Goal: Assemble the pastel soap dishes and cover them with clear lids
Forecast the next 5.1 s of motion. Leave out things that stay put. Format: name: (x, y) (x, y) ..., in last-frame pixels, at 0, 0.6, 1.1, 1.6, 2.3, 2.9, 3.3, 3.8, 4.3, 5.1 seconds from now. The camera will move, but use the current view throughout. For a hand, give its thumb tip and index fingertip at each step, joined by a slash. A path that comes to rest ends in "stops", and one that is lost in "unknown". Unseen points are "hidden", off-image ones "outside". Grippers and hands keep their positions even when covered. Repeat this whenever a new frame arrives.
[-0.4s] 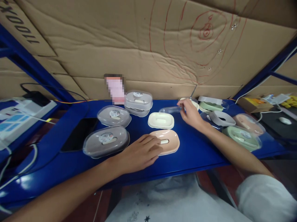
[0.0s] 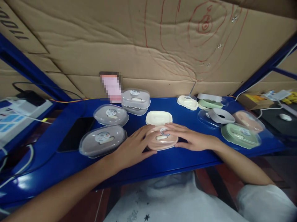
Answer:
pink soap dish insert: (162, 138) (159, 136) (158, 134) (160, 139) (161, 136) (160, 136) (160, 136) (134, 114) (103, 111) (108, 110)
clear lid with sticker: (162, 133) (160, 131) (160, 130) (162, 134) (162, 132) (161, 132) (161, 132) (135, 110) (104, 106) (107, 105)
small cream soap dish base: (187, 102) (187, 102) (187, 102) (187, 102) (187, 102) (187, 102) (187, 102) (187, 102) (187, 102) (183, 107)
left hand: (155, 149)/(160, 134) (155, 145)/(156, 132) (153, 142)/(153, 131) (155, 148)/(153, 128) (155, 147)/(155, 125) (156, 145)/(154, 125) (155, 144)/(155, 126) (161, 163)/(158, 161) (159, 163)/(154, 161) (158, 147)/(159, 128)
right hand: (177, 146)/(164, 133) (167, 144)/(157, 131) (165, 146)/(157, 131) (168, 151)/(158, 138) (168, 148)/(159, 135) (169, 145)/(161, 129) (169, 144)/(161, 127) (143, 127)/(136, 105) (118, 126)/(111, 104) (181, 115)/(177, 108)

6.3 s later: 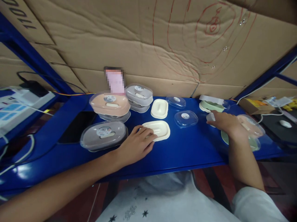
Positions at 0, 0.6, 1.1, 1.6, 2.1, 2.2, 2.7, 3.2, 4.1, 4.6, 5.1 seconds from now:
large cream soap dish base: (157, 130) (158, 131) (158, 136) (158, 140) (159, 141) hidden hidden hidden hidden hidden hidden
large grey soap dish insert: (213, 117) (190, 105) (159, 131) (157, 130) (159, 131) (159, 132) (158, 133) (139, 125) (104, 127) stops
clear lid with sticker: (186, 118) (186, 118) (186, 118) (178, 116) (161, 127) (160, 126) (158, 127) (140, 117) (101, 120) stops
small cream soap dish base: (160, 109) (160, 109) (160, 109) (160, 109) (160, 109) (160, 109) (160, 109) (160, 109) (160, 109) (160, 109) (159, 136)
small green soap dish insert: (212, 106) (212, 106) (212, 106) (212, 106) (212, 106) (212, 106) (212, 106) (212, 106) (212, 106) (212, 106) (188, 110)
small clear lid with sticker: (176, 101) (176, 101) (176, 101) (176, 101) (176, 101) (176, 101) (176, 101) (176, 101) (176, 101) (158, 108) (158, 108)
small cream soap dish base: hidden hidden (212, 113) (212, 113) (212, 113) (212, 113) (212, 113) (212, 113) (212, 113) (212, 113) (183, 117)
left hand: (152, 141)/(156, 140) (151, 141)/(159, 135) (154, 144)/(158, 124) (151, 142)/(153, 124) (154, 144)/(152, 117) (155, 144)/(153, 117) (155, 145)/(155, 120) (161, 174)/(160, 171) (160, 147)/(164, 131) (155, 144)/(164, 141) (155, 145)/(163, 144)
right hand: (204, 119)/(208, 113) (189, 113)/(188, 109) (161, 142)/(155, 135) (177, 123)/(173, 112) (172, 134)/(164, 121) (167, 140)/(158, 128) (163, 145)/(154, 131) (147, 137)/(138, 117) (179, 109)/(172, 103) (188, 105)/(186, 98) (180, 113)/(177, 103)

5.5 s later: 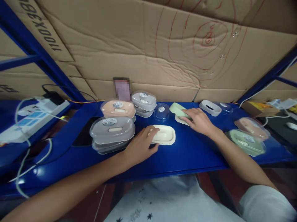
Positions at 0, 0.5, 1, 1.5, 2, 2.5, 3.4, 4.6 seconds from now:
small cream soap dish base: (162, 134) (163, 139) (163, 143) (162, 142) (163, 146) (165, 142) hidden hidden
small green soap dish insert: (179, 110) (161, 131) (161, 133) (162, 133) (161, 136) (163, 132) (161, 132) (170, 107)
small clear lid with sticker: (161, 111) (161, 111) (161, 111) (161, 111) (169, 115) (171, 117) (162, 128) (170, 103)
small cream soap dish base: (183, 120) (183, 120) (183, 120) (183, 120) (183, 120) (183, 120) (183, 120) (166, 135)
left hand: (155, 143)/(160, 131) (158, 144)/(160, 136) (158, 145)/(162, 138) (158, 145)/(162, 138) (156, 146)/(159, 141) (155, 142)/(160, 133) (157, 142)/(159, 124) (161, 154)/(167, 144)
right hand: (182, 118)/(180, 112) (168, 136)/(160, 133) (139, 90)/(126, 88) (148, 95)/(141, 91) (170, 127)/(168, 118) (179, 124)/(171, 118) (169, 142)/(161, 131) (195, 110)/(201, 102)

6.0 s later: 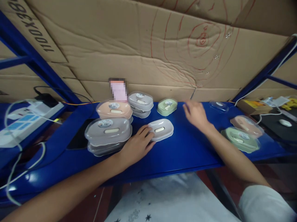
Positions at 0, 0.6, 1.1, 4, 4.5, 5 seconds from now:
small grey soap dish insert: (160, 129) (160, 129) (160, 132) (191, 107) stops
small clear lid with sticker: (219, 105) (205, 111) (185, 114) (191, 104) stops
clear lid of large green dish: (244, 136) (244, 136) (244, 136) (244, 136) (244, 136) (234, 133)
right hand: (183, 106)/(180, 101) (190, 108)/(195, 102) (187, 122)/(185, 112) unknown

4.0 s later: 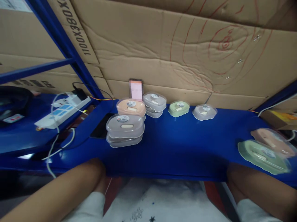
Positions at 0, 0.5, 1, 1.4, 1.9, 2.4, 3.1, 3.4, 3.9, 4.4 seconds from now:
large grey soap dish insert: (126, 126) (126, 126) (126, 126) (128, 125) (173, 132) (174, 139) (175, 137) (173, 135) stops
clear lid with sticker: (124, 120) (124, 120) (124, 120) (127, 118) (173, 127) (160, 120) stops
small green soap dish insert: (179, 109) (179, 109) (179, 109) (179, 109) (179, 109) (179, 109) (179, 109) (184, 108) (188, 112) (188, 112)
small clear lid with sticker: (180, 105) (180, 105) (180, 105) (180, 105) (180, 105) (180, 105) (180, 105) (185, 104) (191, 100) (191, 100)
large green soap dish: (263, 157) (263, 157) (263, 157) (246, 147) (201, 134) stops
clear lid of large green dish: (268, 152) (268, 152) (256, 148) (249, 145) (196, 121) (199, 121) (199, 121) (199, 121) (199, 121) hidden

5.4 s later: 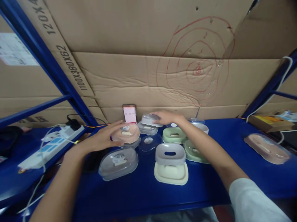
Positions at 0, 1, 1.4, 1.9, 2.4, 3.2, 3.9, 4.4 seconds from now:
pink soap dish insert: hidden (148, 139) (153, 141) (160, 148) stops
cream base of pink dish: hidden (151, 146) (148, 161) stops
grey soap dish with clear lid: (152, 120) (174, 124) (172, 122) (173, 116) (178, 120) stops
grey soap dish with clear lid: (148, 129) (148, 129) (148, 129) (148, 129) (144, 125) (147, 126) (151, 126) (155, 117)
clear lid with cartoon sticker: hidden (126, 136) (126, 136) (126, 136) (128, 137) (131, 132) stops
right hand: (153, 123)/(150, 115) (178, 127)/(169, 125) (171, 125)/(168, 123) (171, 116)/(169, 113) (152, 132)/(147, 116) (151, 134)/(154, 130) (155, 135)/(156, 129) (157, 122)/(158, 120)

